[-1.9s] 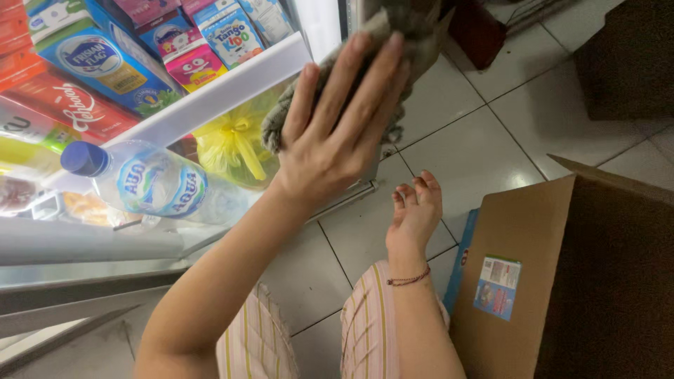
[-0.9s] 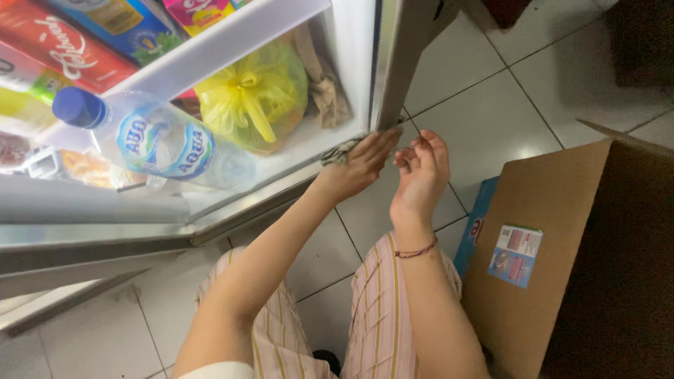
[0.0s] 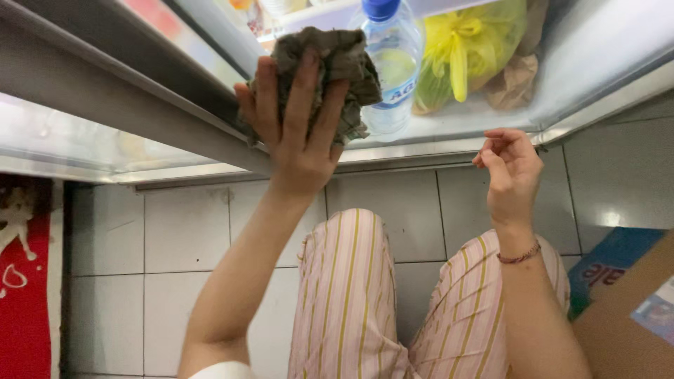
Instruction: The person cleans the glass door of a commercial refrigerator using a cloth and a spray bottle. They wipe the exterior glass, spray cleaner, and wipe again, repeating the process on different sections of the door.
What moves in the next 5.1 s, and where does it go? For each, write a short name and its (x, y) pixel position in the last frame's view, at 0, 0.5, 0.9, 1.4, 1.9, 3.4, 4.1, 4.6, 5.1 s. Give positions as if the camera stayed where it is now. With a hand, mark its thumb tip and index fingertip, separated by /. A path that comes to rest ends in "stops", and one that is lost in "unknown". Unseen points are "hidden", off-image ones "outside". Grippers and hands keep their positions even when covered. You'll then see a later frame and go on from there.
green checked cloth: (314, 84) (358, 123) (397, 135) (486, 75) (487, 179) hidden hidden hidden hidden
left hand: (345, 122)/(351, 101) (379, 143)/(390, 122) (416, 149)/(439, 130) (494, 108)/(519, 77) (480, 203)/(509, 189) unknown
right hand: (486, 148)/(486, 135) (492, 154)/(491, 144) (504, 166)/(510, 150) (521, 161)/(527, 145) (587, 180)/(600, 160) unknown

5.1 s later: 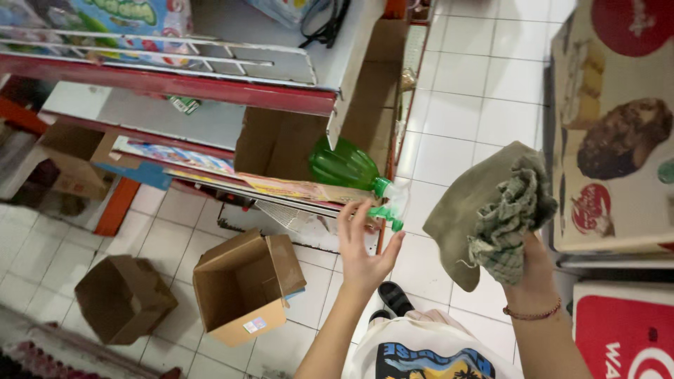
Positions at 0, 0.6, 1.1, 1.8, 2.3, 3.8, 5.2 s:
green checked cloth: (508, 221) (504, 246) (511, 261) (591, 327) outside outside outside
plain olive cloth: (469, 205) (471, 229) (501, 234) (643, 281) outside outside outside
green spray bottle: (350, 171) (376, 189) (428, 224) (604, 273) outside outside outside
left hand: (399, 233)/(371, 202) (401, 217)/(400, 199) (439, 281)/(447, 259) (604, 376)/outside outside outside outside
right hand: (526, 230)/(508, 209) (510, 266)/(521, 220) (516, 293)/(534, 245) (655, 347)/outside outside outside (663, 171)/outside

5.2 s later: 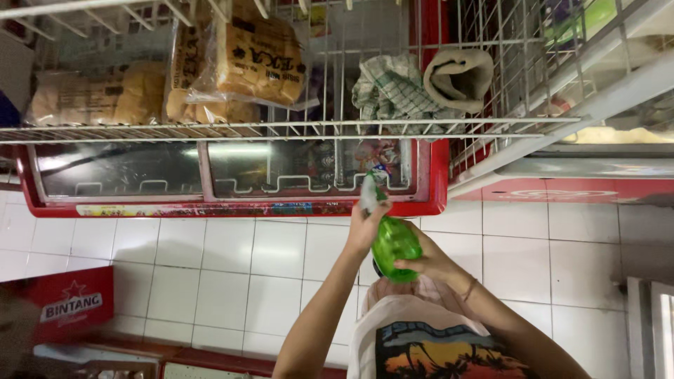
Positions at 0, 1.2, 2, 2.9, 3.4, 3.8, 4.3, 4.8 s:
green spray bottle: (393, 242) (279, 249) (323, 241) (284, 237) (180, 248) (161, 239) (138, 242) (180, 269)
left hand: (383, 200)/(387, 197) (256, 195)/(268, 205) (317, 185)/(324, 197) (275, 186)/(278, 192) (152, 198)/(162, 207) (118, 197)/(136, 205) (78, 211)/(106, 215) (145, 224)/(165, 229)
right hand: (395, 264)/(391, 223) (280, 271)/(282, 231) (319, 259)/(329, 221) (285, 256)/(291, 220) (190, 265)/(192, 227) (174, 257)/(171, 221) (154, 260)/(145, 225) (189, 289)/(190, 250)

